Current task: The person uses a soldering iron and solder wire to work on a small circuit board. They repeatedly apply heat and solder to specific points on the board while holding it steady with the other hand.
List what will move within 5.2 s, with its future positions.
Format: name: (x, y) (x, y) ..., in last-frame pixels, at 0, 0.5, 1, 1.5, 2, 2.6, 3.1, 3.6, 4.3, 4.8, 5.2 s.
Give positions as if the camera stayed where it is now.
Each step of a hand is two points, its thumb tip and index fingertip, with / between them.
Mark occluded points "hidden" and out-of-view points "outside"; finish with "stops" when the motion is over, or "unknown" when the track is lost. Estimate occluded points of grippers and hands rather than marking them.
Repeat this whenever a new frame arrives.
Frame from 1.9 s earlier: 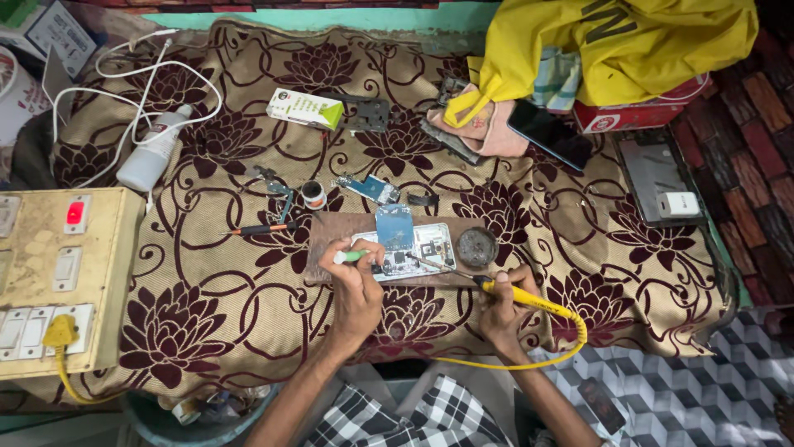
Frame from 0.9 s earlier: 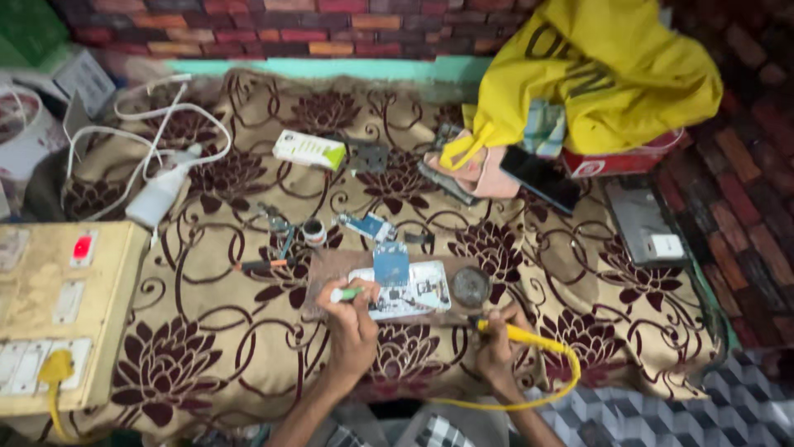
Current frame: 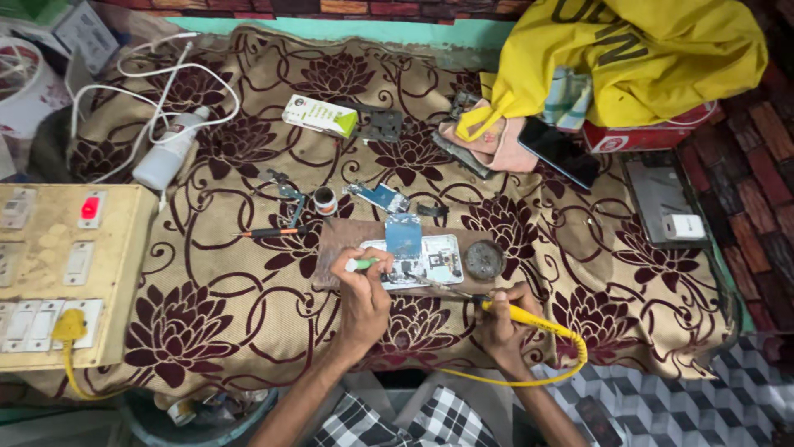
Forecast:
yellow soldering iron: (494, 308) (503, 298) (502, 297) (498, 304) (502, 298) (505, 260) (486, 269) (501, 268) (498, 301) (506, 299) (507, 299)
right hand: (504, 293)/(504, 302) (517, 286)/(510, 293) (515, 285)/(509, 291) (508, 291)/(507, 301) (515, 285)/(514, 292) (506, 247)/(507, 255) (482, 253)/(486, 266) (500, 253)/(499, 272) (506, 291)/(508, 297) (511, 285)/(511, 296) (515, 281)/(511, 291)

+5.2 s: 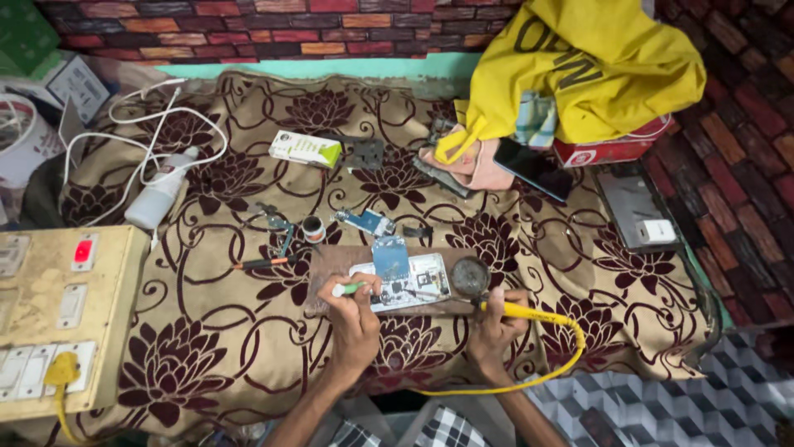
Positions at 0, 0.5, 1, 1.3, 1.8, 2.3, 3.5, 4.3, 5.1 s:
left hand: (365, 284)/(353, 282) (361, 286)/(354, 279) (359, 280)/(350, 271) (357, 280)/(348, 270) (360, 278)/(350, 266) (350, 277)/(345, 265) (357, 280)/(354, 272) stops

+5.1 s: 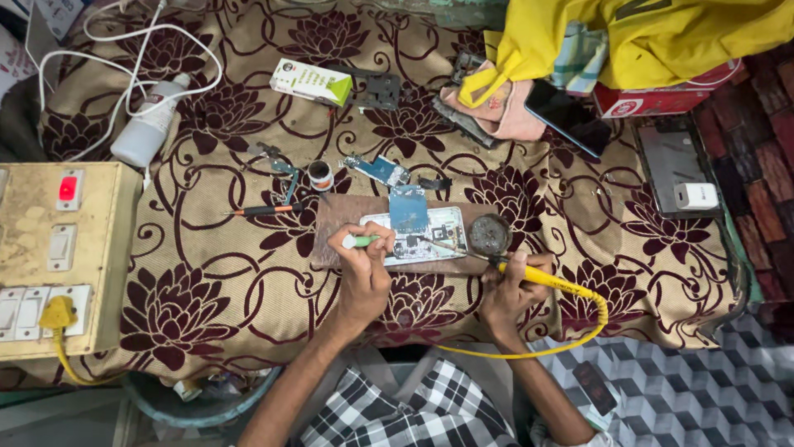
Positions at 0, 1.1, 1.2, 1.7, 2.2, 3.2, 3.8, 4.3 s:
left hand: (380, 238)/(367, 233) (379, 241)/(368, 240) (380, 240)/(368, 240) (380, 238)/(371, 241) (379, 245)/(367, 248) stops

